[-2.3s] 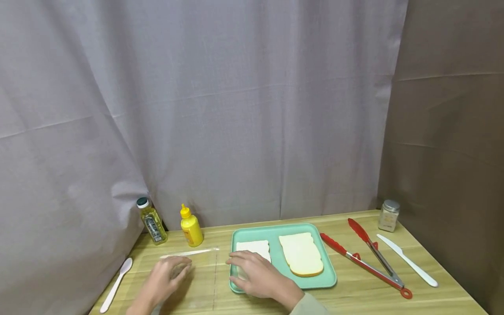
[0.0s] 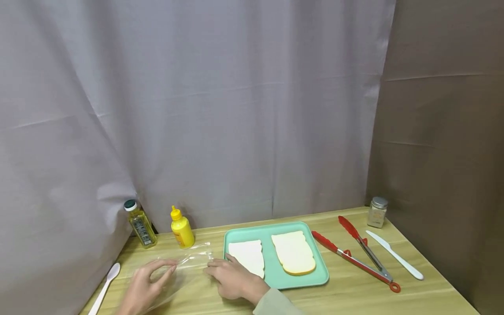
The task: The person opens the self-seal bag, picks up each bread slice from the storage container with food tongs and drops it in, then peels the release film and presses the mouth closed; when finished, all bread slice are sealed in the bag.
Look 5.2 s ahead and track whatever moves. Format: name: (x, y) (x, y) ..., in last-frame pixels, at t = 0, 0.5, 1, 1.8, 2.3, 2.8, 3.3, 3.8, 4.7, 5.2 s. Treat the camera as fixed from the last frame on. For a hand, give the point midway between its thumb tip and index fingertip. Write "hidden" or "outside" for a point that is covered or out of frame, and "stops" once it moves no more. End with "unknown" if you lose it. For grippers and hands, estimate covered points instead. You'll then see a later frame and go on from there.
red-tipped metal food tongs: (358, 256) (358, 256) (358, 256) (358, 256) (358, 256) (359, 257) (355, 248) (341, 257) (321, 275) (323, 276)
right hand: (223, 276) (217, 275) (242, 251) (347, 232) (363, 246) (362, 251) (360, 240) (347, 254) (329, 273) (334, 279)

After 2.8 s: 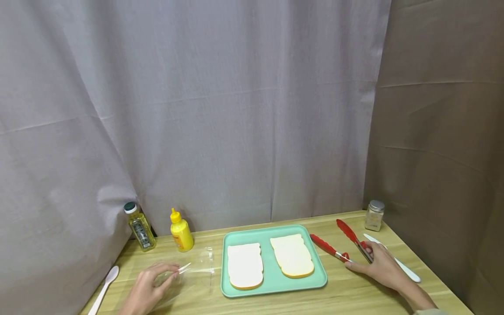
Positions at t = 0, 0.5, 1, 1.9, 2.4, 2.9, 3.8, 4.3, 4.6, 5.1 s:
red-tipped metal food tongs: (357, 258) (353, 250) (339, 258) (320, 275) (323, 277) (316, 272) (316, 251) (315, 248) (310, 246) (293, 249)
white bread slice: (292, 255) (292, 255) (292, 255) (292, 255) (293, 253) (294, 251) (287, 241) (284, 240) (278, 236) (258, 242)
right hand: (360, 254) (358, 242) (345, 257) (327, 275) (333, 281) (324, 272) (328, 255) (328, 251) (323, 249) (307, 252)

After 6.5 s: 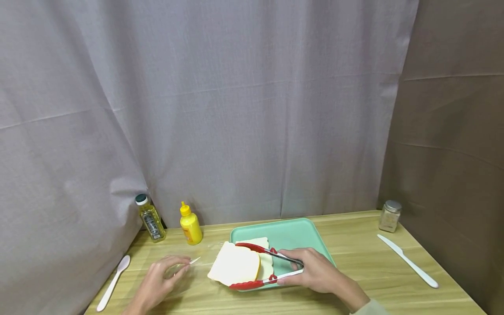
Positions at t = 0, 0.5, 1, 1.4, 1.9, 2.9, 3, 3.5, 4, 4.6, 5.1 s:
red-tipped metal food tongs: (271, 265) (264, 267) (255, 265) (248, 267) (236, 268) (225, 270) (223, 269) (221, 268) (221, 268) (228, 266) (252, 264)
white bread slice: (235, 265) (226, 270) (218, 268) (211, 270) (202, 271) (194, 273) stops
right hand: (285, 267) (277, 268) (268, 264) (261, 266) (250, 268) (238, 270) (236, 269) (233, 267) (234, 266) (241, 265) (265, 263)

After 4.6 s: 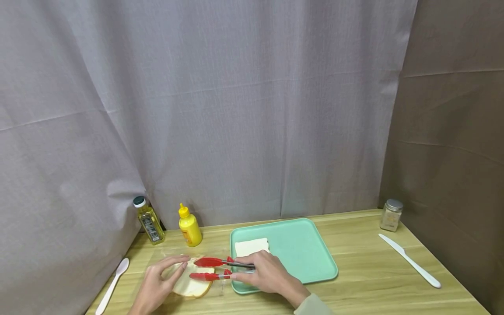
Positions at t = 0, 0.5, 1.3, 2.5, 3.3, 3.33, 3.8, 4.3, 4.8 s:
red-tipped metal food tongs: (228, 269) (252, 266) (284, 267) (287, 260) (288, 258) stops
right hand: (241, 267) (265, 265) (295, 267) (299, 262) (300, 259) (300, 259) (302, 257) stops

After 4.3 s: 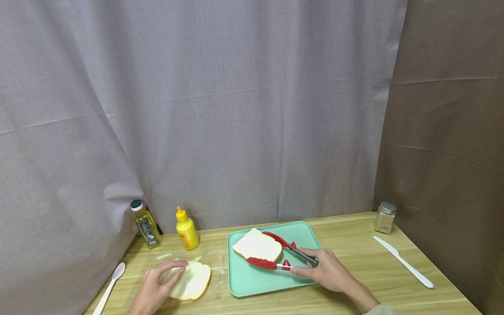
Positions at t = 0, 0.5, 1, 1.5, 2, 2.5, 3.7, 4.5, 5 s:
red-tipped metal food tongs: (288, 257) (287, 257) (282, 263) (270, 271) (261, 276) (253, 277) (256, 271) (262, 266) (260, 267)
white bread slice: (258, 247) (256, 247) (247, 256) (234, 267) (225, 275) (217, 276) (219, 273) (224, 266) (222, 267)
right hand: (302, 257) (301, 257) (294, 263) (282, 271) (275, 275) (267, 275) (270, 270) (277, 264) (275, 266)

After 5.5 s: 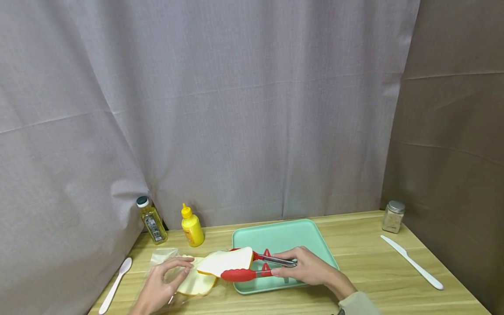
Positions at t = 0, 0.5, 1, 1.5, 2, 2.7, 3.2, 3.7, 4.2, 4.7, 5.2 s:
red-tipped metal food tongs: (265, 264) (258, 270) (251, 272) (244, 270) (236, 273) (226, 274) (224, 273) (225, 273) (223, 272) (223, 271) (227, 273)
white bread slice: (226, 262) (218, 271) (213, 273) (209, 271) (204, 274) (197, 275) stops
right hand: (280, 264) (273, 269) (266, 271) (259, 270) (251, 272) (239, 273) stops

